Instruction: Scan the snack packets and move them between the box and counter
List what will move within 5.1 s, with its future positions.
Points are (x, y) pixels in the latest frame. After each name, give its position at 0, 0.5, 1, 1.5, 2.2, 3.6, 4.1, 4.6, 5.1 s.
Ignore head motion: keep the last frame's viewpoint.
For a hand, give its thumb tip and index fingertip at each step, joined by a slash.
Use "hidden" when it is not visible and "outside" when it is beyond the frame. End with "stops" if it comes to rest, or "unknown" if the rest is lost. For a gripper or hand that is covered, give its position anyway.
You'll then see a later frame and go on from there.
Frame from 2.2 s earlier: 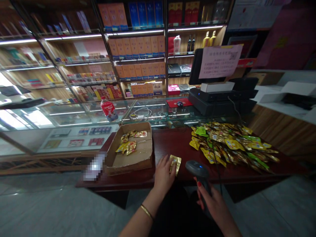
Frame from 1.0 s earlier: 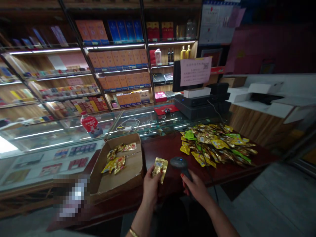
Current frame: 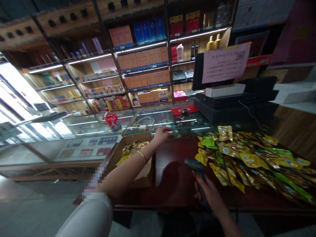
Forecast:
gray handheld barcode scanner: (196, 167) (196, 167) (196, 169) (196, 169) (190, 200) hidden (195, 168) (197, 167) (197, 172)
gold foil snack packet: (143, 145) (145, 144) (143, 143) (152, 153) (167, 170) (248, 139) hidden hidden hidden
gold foil snack packet: (134, 145) (134, 145) (134, 145) (134, 145) (134, 145) (134, 145) (134, 145) (135, 144) (172, 177)
left hand: (170, 135)/(173, 132) (144, 147)/(145, 142) (144, 148)/(146, 142) unknown
right hand: (197, 175)/(193, 175) (195, 175)/(192, 172) (194, 177)/(193, 174) (194, 176)/(193, 174) (189, 216)/(188, 212) (198, 173)/(198, 183) (195, 176)/(192, 175) (194, 175)/(193, 174) (195, 183)/(196, 182)

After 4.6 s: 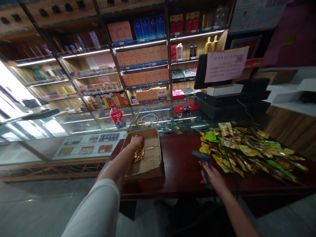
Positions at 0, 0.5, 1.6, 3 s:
gray handheld barcode scanner: (202, 158) (203, 162) (209, 190) (201, 177)
gold foil snack packet: (140, 140) (182, 166) (183, 169) (181, 167)
left hand: (142, 145)/(145, 139) (178, 162)/(177, 152) (179, 172)/(185, 170) (183, 169)/(179, 160)
right hand: (201, 164)/(199, 164) (203, 170)/(201, 171) (212, 206)/(212, 218) (203, 188)/(200, 191)

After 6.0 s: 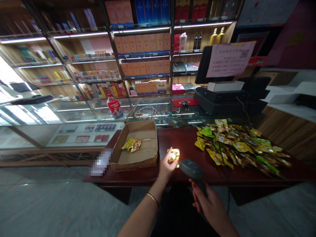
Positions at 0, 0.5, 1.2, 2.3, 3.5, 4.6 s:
gray handheld barcode scanner: (192, 171) (195, 153) hidden (196, 148) (189, 167) (184, 163)
gold foil snack packet: (174, 157) (177, 153) (234, 120) hidden hidden hidden
gold foil snack packet: (135, 145) (135, 145) (135, 145) hidden (174, 156) (174, 156)
left hand: (177, 161)/(172, 148) (177, 152)/(171, 141) (237, 125)/(240, 124) unknown
right hand: (193, 183)/(189, 181) (196, 158)/(193, 161) (196, 152)/(195, 159) (196, 155)/(192, 152) (189, 178)/(189, 186) (184, 171)/(185, 180)

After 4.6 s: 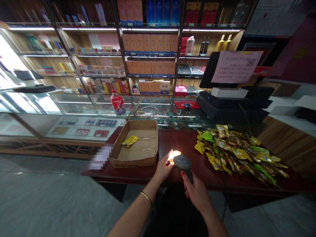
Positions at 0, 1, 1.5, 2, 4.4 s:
gray handheld barcode scanner: (184, 164) (183, 168) (183, 175) (184, 166) (197, 162)
right hand: (183, 173)/(183, 181) (182, 180)/(181, 183) (182, 188)/(181, 187) (184, 178)/(184, 175) (196, 172)/(195, 174)

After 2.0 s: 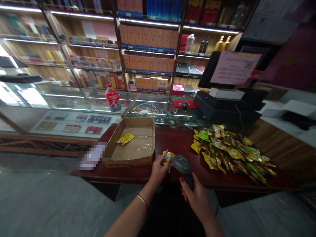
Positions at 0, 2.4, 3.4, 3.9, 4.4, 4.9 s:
gray handheld barcode scanner: (182, 166) (195, 162) (196, 179) (196, 156) (198, 158) (199, 156)
yellow snack packet: (125, 139) hidden (176, 156) (177, 144) (234, 127) hidden
right hand: (182, 178)/(182, 175) (194, 172)/(192, 173) (195, 194)/(192, 193) (196, 165)/(194, 166) (198, 159)/(192, 161) (198, 160)/(194, 163)

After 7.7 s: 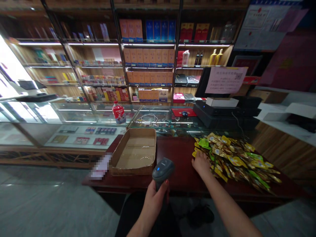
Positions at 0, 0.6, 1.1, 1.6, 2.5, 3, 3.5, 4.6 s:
gray handheld barcode scanner: (163, 171) (160, 177) (165, 171) (163, 176) (158, 177) (160, 179) (165, 175) (165, 174)
yellow snack packet: (197, 153) (184, 160) (184, 161) (183, 160) (142, 158) stops
gold foil snack packet: hidden (196, 157) (196, 157) (196, 157) (193, 157) (184, 165) stops
left hand: (169, 180)/(167, 188) (166, 186)/(163, 193) (171, 178)/(167, 186) (168, 183)/(164, 189) (165, 185)/(162, 190) (166, 187)/(162, 192) (170, 184)/(165, 189) (168, 184)/(166, 186)
right hand: (194, 158)/(195, 151) (185, 164)/(188, 156) (186, 163)/(186, 161) (183, 160)/(184, 157) (191, 157)/(191, 154) (180, 168)/(182, 162) (182, 169)/(192, 158) (181, 170)/(190, 158)

